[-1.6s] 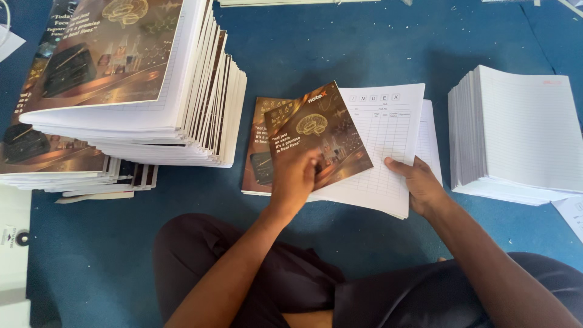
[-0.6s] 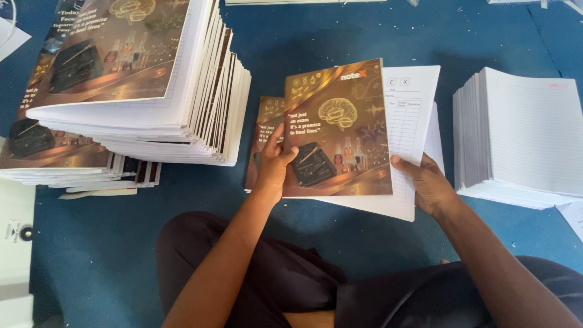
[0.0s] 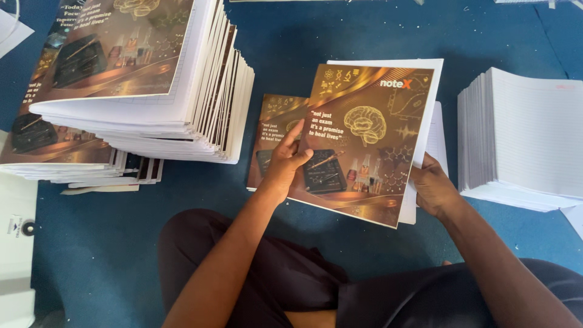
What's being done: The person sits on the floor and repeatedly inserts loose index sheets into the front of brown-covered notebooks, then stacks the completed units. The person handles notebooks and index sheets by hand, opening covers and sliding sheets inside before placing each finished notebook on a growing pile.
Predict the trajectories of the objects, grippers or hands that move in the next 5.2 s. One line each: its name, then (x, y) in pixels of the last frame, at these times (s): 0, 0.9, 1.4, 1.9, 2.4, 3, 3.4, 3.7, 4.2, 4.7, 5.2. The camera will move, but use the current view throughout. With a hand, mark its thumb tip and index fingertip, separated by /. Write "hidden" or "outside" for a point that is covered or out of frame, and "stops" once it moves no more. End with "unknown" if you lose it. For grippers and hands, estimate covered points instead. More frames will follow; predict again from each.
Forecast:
brown noteX notebook cover: (363, 141) (372, 142) (370, 140) (370, 143) (369, 145) (356, 148) (352, 138) (350, 86) (185, 18) (117, 27) (130, 42)
bundle of pages with index front: (421, 146) (353, 216) (355, 218) (355, 217) (356, 217) (347, 214) (342, 206) (331, 170) (162, 95) (89, 108) (109, 118)
left hand: (313, 153)/(304, 121) (320, 155)/(311, 123) (322, 155)/(311, 126) (324, 160)/(311, 127) (324, 160)/(313, 126) (316, 158)/(306, 125) (301, 143)/(301, 122) (277, 131)/(288, 130) (300, 144)/(306, 144) (303, 147)/(314, 147) (304, 146)/(313, 144)
right hand: (398, 165)/(393, 152) (395, 169)/(390, 161) (407, 162)/(392, 165) (392, 173)/(387, 163) (390, 175)/(394, 158) (405, 143)/(386, 142) (388, 166)/(387, 142) (392, 126)/(388, 101) (259, 36)/(253, 7) (168, 45)/(170, 26) (179, 64)/(183, 50)

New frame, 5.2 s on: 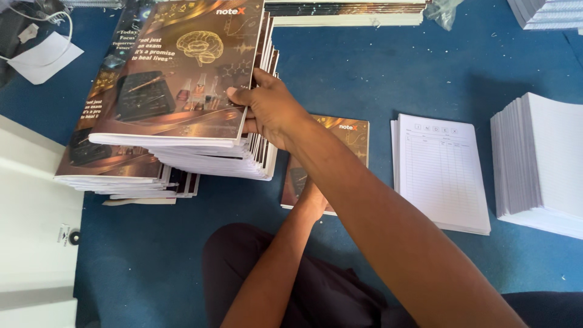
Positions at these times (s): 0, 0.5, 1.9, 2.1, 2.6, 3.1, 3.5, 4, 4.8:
brown noteX notebook cover: (182, 68) (188, 67) (176, 58) stops
bundle of pages with index front: (164, 141) (165, 137) (240, 100) stops
folded white index sheet: (442, 171) (442, 171) (442, 171) (442, 171) (442, 171) (442, 171) (443, 166) (440, 155) (403, 162)
left hand: (333, 164)/(342, 163) (332, 162)/(340, 165) (333, 168)/(336, 171) (348, 184)/(350, 175) (382, 228)/(405, 202) (382, 237)/(406, 208) (383, 229)/(407, 200) (384, 174)/(373, 191) (358, 188)/(347, 173)
right hand: (228, 90)/(230, 75) (227, 82)/(232, 77) (412, 155)/(420, 153) (433, 174)/(443, 175) (433, 215)/(466, 211) (434, 210)/(477, 216) (435, 207)/(452, 199) (410, 193)/(413, 180) (408, 201)/(418, 179)

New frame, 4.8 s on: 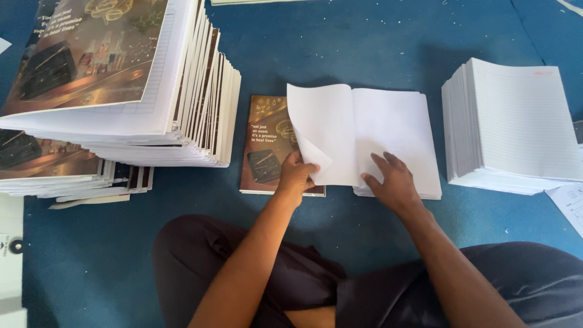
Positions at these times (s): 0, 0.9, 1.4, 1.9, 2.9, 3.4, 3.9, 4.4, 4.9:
folded white index sheet: (355, 137) (353, 142) (356, 142) (355, 144) (358, 142) (356, 142) (362, 140) (370, 137) (370, 137)
bundle of lined pages: (525, 118) (525, 118) (525, 118) (525, 118) (517, 118) (505, 116) (480, 94) (435, 91) (415, 86)
left hand: (317, 166)/(307, 153) (287, 161)/(274, 152) (299, 152)/(301, 150) (301, 155)/(301, 152) (302, 157)/(301, 153) (301, 157)/(301, 153) (305, 157)/(304, 151) (383, 142)/(379, 125) (446, 98)/(412, 89)
right hand: (365, 176)/(374, 153) (362, 186)/(372, 165) (377, 167)/(386, 156) (473, 131)/(484, 121) (531, 157)/(564, 165) (536, 135)/(540, 149) (510, 119)/(510, 114) (463, 119)/(464, 114) (429, 133)/(426, 119)

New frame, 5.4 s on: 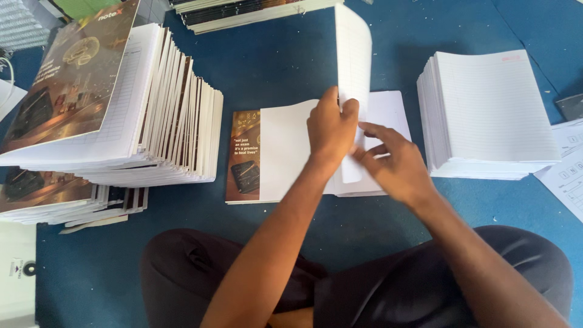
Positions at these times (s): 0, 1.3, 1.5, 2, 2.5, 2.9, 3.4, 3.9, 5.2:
bundle of lined pages: (353, 91) (358, 111) (369, 113) (366, 130) (362, 136) (364, 136) (365, 135) (365, 135) (363, 92)
left hand: (351, 100)/(346, 102) (316, 119)/(319, 116) (300, 140)/(286, 136) (288, 183)/(252, 167) (273, 158)/(273, 154) (301, 166)/(307, 174) (303, 157)/(306, 177) (312, 168)/(311, 163) (294, 144)/(268, 128)
right hand: (355, 153)/(365, 129) (381, 130)/(392, 117) (392, 132)/(400, 118) (388, 139)/(397, 128) (380, 144)/(390, 130) (381, 145)/(391, 133) (384, 144)/(396, 133) (382, 145)/(392, 134) (359, 148)/(362, 142)

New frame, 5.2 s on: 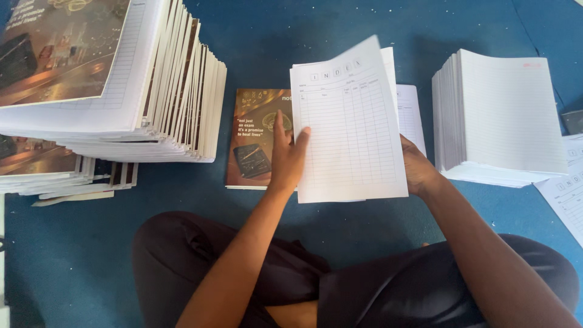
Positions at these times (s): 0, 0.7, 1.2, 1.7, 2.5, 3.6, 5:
folded white index sheet: (348, 128) (332, 132) (329, 134) (332, 134) (331, 136) (337, 138) (382, 127)
left hand: (308, 128)/(279, 108) (296, 128)/(284, 107) (296, 127)/(283, 107) (294, 128)/(302, 130) (304, 130)/(312, 126) (307, 132)/(313, 128) (287, 179)/(290, 172)
right hand: (375, 138)/(375, 131) (365, 149)/(362, 137) (365, 149)/(361, 139) (364, 151)/(362, 138) (368, 148)/(366, 146) (369, 150)/(370, 139) (401, 135)/(405, 120)

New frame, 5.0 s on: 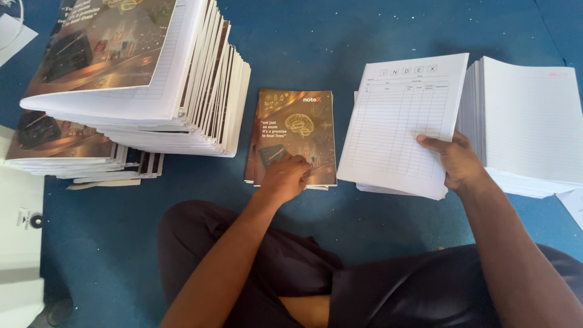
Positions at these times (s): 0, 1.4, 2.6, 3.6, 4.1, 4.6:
brown noteX notebook cover: (292, 138) (306, 122) (311, 102) (340, 120) (346, 126) (349, 129)
folded white index sheet: (403, 126) (369, 138) (383, 121) (408, 113) (405, 121) (328, 202)
left hand: (304, 178)/(307, 172) (305, 142)/(302, 130) (273, 123)/(260, 105) (283, 131)/(281, 103) (287, 134)/(288, 106) (291, 137)/(290, 110)
right hand: (418, 139)/(423, 126) (365, 154)/(369, 146) (372, 147)/(371, 134) (377, 150)/(375, 137) (373, 153)/(370, 143) (372, 158)/(371, 150)

